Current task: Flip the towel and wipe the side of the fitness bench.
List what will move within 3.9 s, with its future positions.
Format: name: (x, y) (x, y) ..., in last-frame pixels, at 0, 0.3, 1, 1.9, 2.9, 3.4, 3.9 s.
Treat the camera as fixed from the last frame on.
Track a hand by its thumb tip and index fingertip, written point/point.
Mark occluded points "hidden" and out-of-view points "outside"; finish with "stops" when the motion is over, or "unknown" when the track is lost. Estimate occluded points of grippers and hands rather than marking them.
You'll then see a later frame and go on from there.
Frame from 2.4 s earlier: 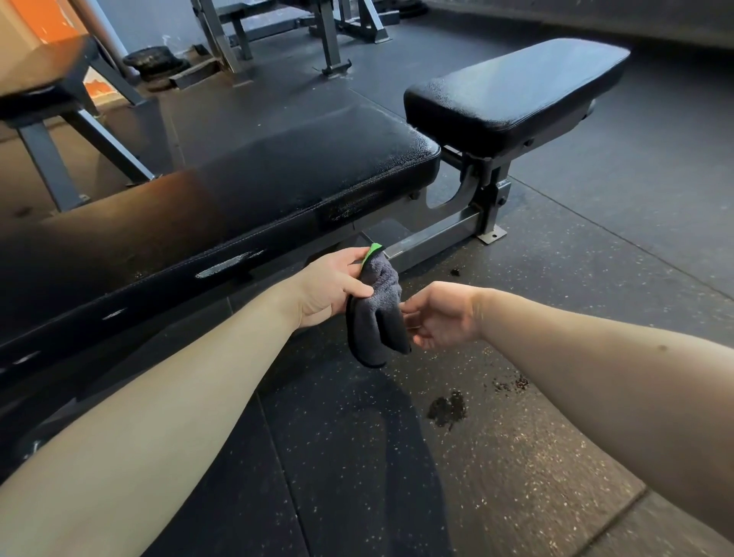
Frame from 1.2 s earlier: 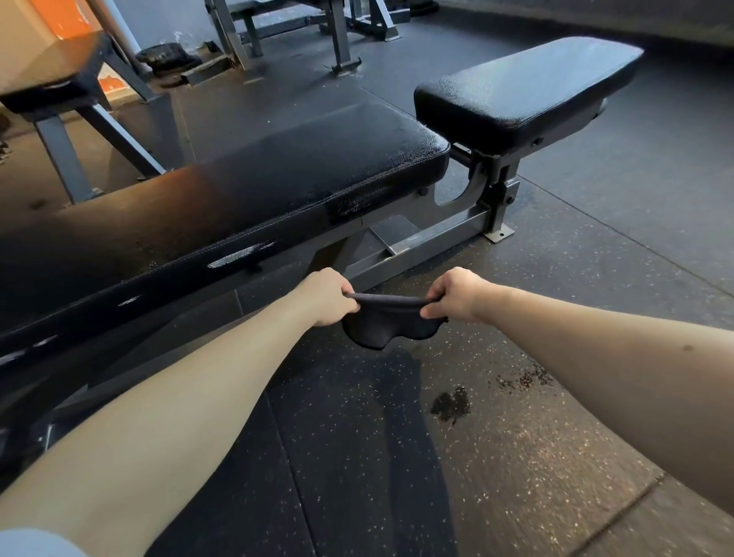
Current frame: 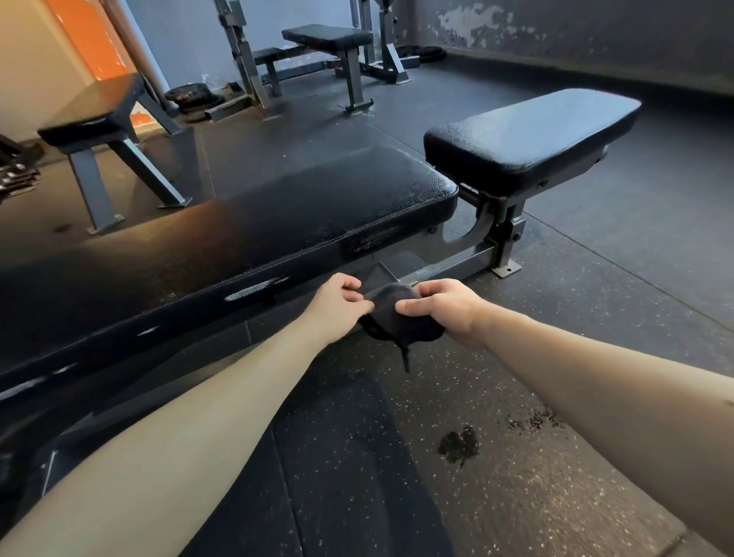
dark gray towel with green patch: (397, 316) (402, 305) (399, 240) (348, 255) (336, 232) (273, 253) (343, 219)
left hand: (372, 303)/(364, 289) (394, 296)/(393, 289) (328, 236)/(325, 230) (320, 240)/(319, 241) (287, 257)/(292, 251) (255, 262)/(257, 257) (247, 264)/(246, 269)
right hand: (396, 310)/(402, 309) (394, 277)/(389, 286) (409, 227)/(404, 228) (350, 249)/(354, 248) (334, 228)/(323, 226) (281, 243)/(265, 235) (347, 218)/(339, 213)

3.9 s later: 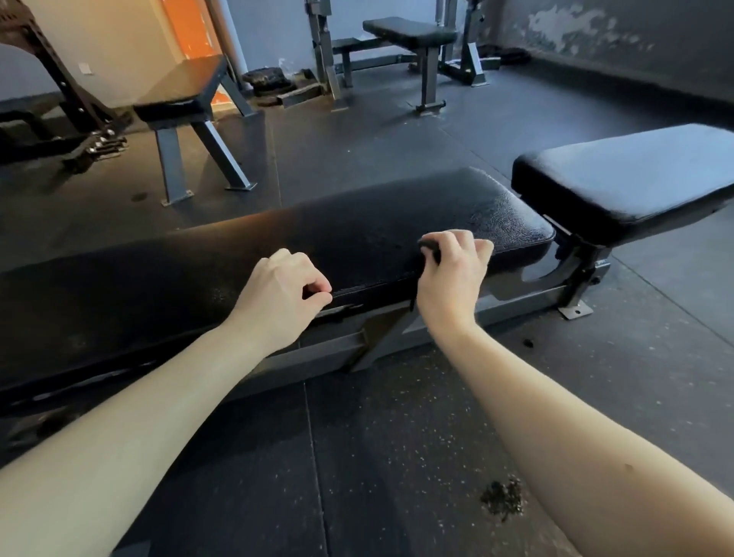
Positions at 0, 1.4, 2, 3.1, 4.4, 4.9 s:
dark gray towel with green patch: (428, 253) (335, 256) (414, 316) (375, 303) (326, 333) (355, 308)
left hand: (328, 288)/(326, 293) (299, 294)/(309, 286) (284, 296)/(284, 297) (275, 303)/(280, 299) (257, 308)/(261, 307) (247, 309)/(257, 304)
right hand: (432, 252)/(425, 246) (342, 248)/(333, 247) (420, 306)/(421, 300) (388, 289)/(385, 288) (336, 322)/(336, 312) (356, 298)/(368, 297)

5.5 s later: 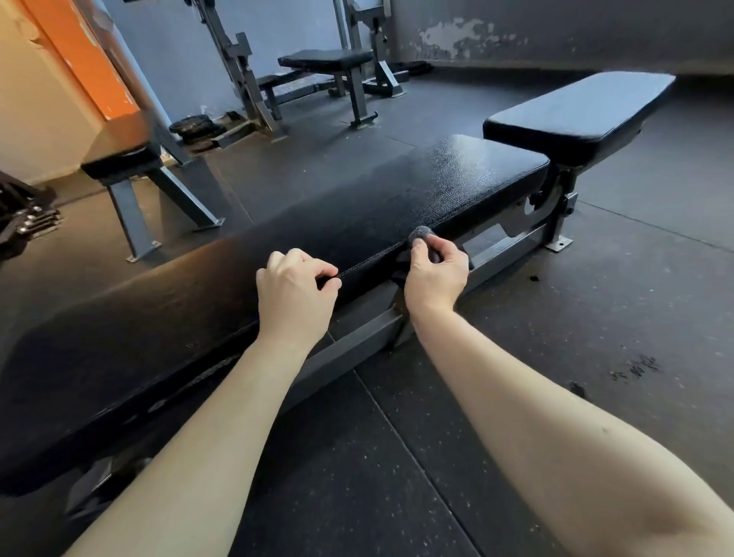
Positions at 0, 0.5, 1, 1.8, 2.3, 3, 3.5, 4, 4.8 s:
dark gray towel with green patch: (414, 250) (393, 272) (402, 255) (312, 321) (310, 331) (321, 321) (325, 317) (321, 303) (276, 356)
left hand: (332, 272)/(332, 269) (328, 274)/(327, 275) (310, 280)/(314, 284) (281, 295)/(283, 301) (262, 307)/(261, 314) (250, 314)/(245, 322) (249, 315)/(244, 323) (251, 316)/(248, 324) (228, 330)/(226, 336)
right hand: (420, 240)/(426, 238) (398, 256)/(398, 256) (406, 245)/(408, 244) (315, 305)/(321, 310) (317, 311)/(322, 317) (320, 301)/(326, 305) (324, 298)/(328, 296) (326, 284)/(328, 289) (273, 334)/(279, 338)

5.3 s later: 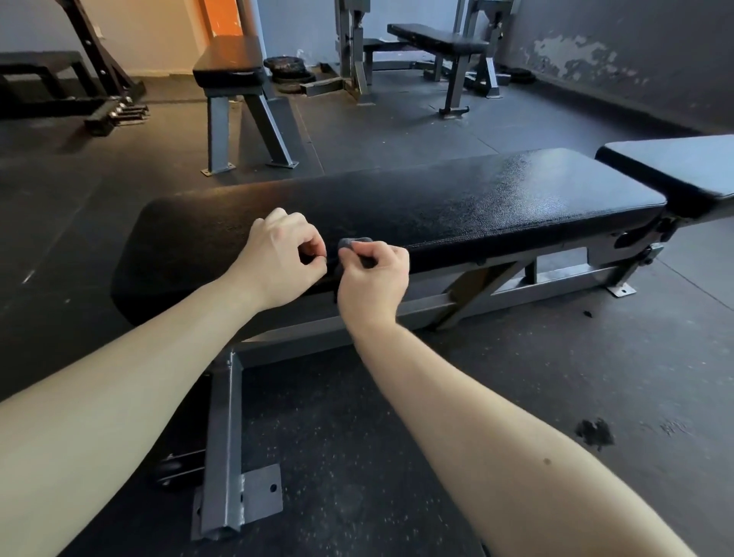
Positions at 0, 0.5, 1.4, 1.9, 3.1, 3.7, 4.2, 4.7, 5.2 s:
dark gray towel with green patch: (353, 255) (365, 279) (308, 331) (250, 396) (321, 317) (346, 279) (349, 277) (352, 278) (284, 299)
left hand: (322, 256)/(319, 260) (315, 259)/(313, 263) (287, 331)/(287, 326) (243, 379)/(238, 382) (286, 260)/(283, 253) (306, 257)/(305, 250) (304, 258)/(302, 251) (266, 261)/(264, 269) (244, 268)/(239, 275)
right hand: (340, 254)/(343, 252) (372, 267)/(376, 268) (320, 320)/(312, 308) (280, 384)/(286, 376) (336, 300)/(339, 298) (342, 266)/(359, 266) (352, 264)/(358, 263) (358, 262)/(370, 264) (302, 285)/(305, 283)

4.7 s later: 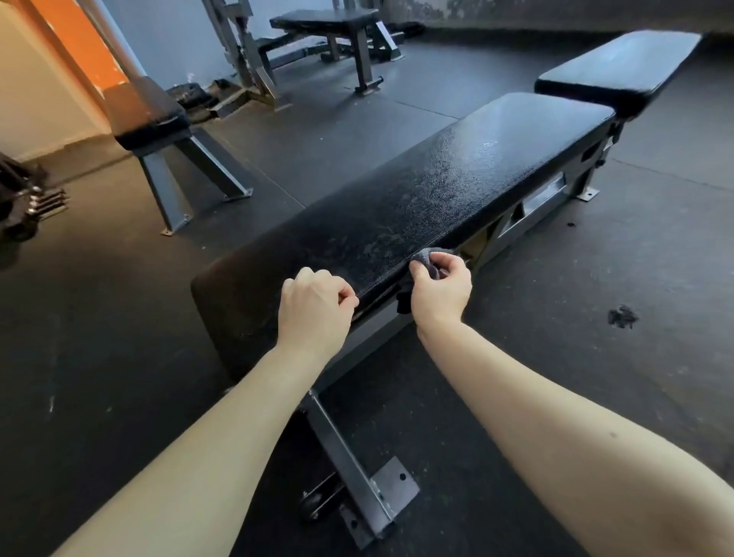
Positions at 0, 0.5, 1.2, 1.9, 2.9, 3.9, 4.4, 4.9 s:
dark gray towel with green patch: (417, 273) (370, 314) (415, 281) (357, 332) (358, 328) (320, 358) (364, 319) (366, 319)
left hand: (350, 288)/(350, 296) (335, 302)/(334, 309) (334, 306)/(336, 314) (311, 326)/(310, 333) (276, 356)/(279, 353) (274, 355)/(277, 352) (262, 361)/(255, 357) (263, 360)/(254, 358)
right hand: (418, 258)/(428, 256) (382, 296)/(382, 294) (428, 257)/(425, 260) (366, 309)/(366, 306) (366, 313)/(370, 308) (327, 338)/(329, 335) (386, 298)/(383, 300) (370, 303)/(377, 297)

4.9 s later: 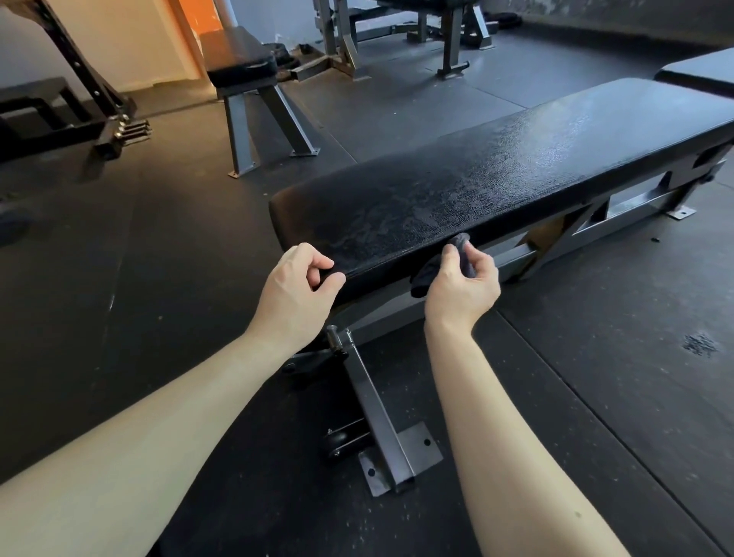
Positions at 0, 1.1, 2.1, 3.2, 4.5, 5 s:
dark gray towel with green patch: (442, 264) (390, 292) (356, 303) (288, 316) (275, 269) (267, 257)
left hand: (338, 275)/(329, 271) (337, 275)/(327, 270) (302, 276)/(297, 276) (297, 308)/(289, 300) (278, 266)/(281, 268) (272, 251)/(274, 253)
right hand: (450, 248)/(458, 243) (395, 279)/(399, 276) (349, 293)/(356, 290) (302, 318)/(313, 303) (305, 275)/(301, 253) (293, 253)/(286, 242)

